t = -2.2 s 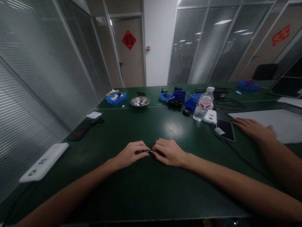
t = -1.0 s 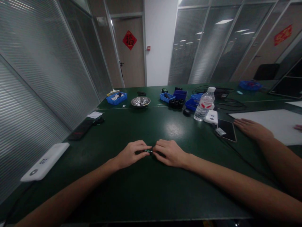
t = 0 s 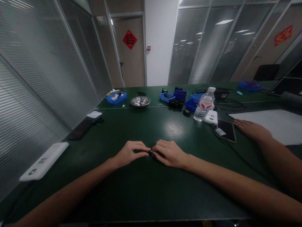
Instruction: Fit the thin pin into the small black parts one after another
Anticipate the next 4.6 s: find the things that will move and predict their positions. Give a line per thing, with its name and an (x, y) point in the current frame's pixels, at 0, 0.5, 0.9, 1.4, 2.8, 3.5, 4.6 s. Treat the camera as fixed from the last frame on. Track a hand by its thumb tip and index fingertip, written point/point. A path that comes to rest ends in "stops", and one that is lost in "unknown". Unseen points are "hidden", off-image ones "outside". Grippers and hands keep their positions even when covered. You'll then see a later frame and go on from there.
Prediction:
left hand: (148, 156)/(152, 151) (148, 155)/(153, 150) (148, 156)/(153, 147) (148, 155)/(153, 146) (99, 120)/(96, 118) (90, 120)/(86, 118) (91, 121)/(88, 120)

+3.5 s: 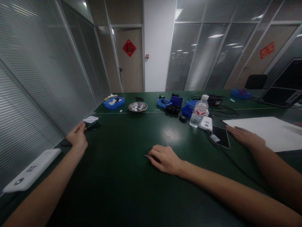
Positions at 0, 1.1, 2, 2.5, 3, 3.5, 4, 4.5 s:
small black part: hidden hidden hidden hidden (93, 126) (92, 127) (107, 130) (144, 153)
left hand: (86, 125)/(82, 123) (87, 127)/(83, 125) (91, 127)/(89, 125) (92, 126)/(90, 125) (94, 128)/(92, 124) (92, 129)/(91, 124) (109, 128)/(108, 126) (144, 155)/(148, 155)

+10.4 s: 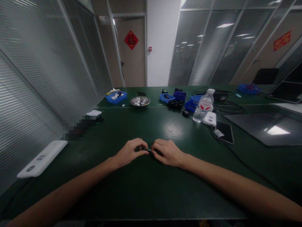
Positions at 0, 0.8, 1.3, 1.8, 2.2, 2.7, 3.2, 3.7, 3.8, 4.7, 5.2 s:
left hand: (148, 153)/(148, 150) (147, 153)/(147, 150) (147, 154)/(149, 152) (148, 158)/(152, 149) (148, 157)/(153, 145) (146, 149)/(152, 147) (146, 149)/(151, 148) (145, 149)/(149, 148) (144, 148)/(148, 148) (143, 146)/(147, 145) (145, 147)/(148, 145)

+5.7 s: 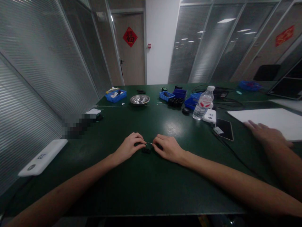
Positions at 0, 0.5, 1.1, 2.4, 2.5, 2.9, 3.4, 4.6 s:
small black part: (146, 150) (146, 150) (147, 150) (118, 121) (113, 121) hidden hidden hidden
left hand: (145, 146)/(147, 145) (144, 144)/(145, 142) (147, 151)/(147, 149) (118, 122)/(118, 118) (113, 121)/(113, 118) (102, 119)/(101, 118) stops

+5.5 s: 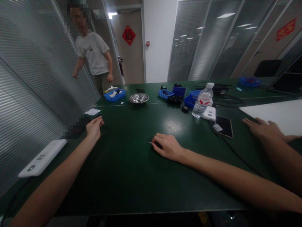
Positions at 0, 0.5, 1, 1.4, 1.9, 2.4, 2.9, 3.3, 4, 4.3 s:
small black part: hidden hidden hidden hidden hidden hidden (104, 121) (119, 124) (139, 139) (140, 139)
left hand: (103, 120)/(102, 118) (104, 120)/(103, 117) (103, 120)/(103, 117) (104, 120)/(104, 117) (103, 120)/(103, 118) (103, 121)/(103, 117) (106, 120)/(106, 117) (123, 124)/(122, 121) (141, 144)/(143, 139) (141, 143)/(142, 137)

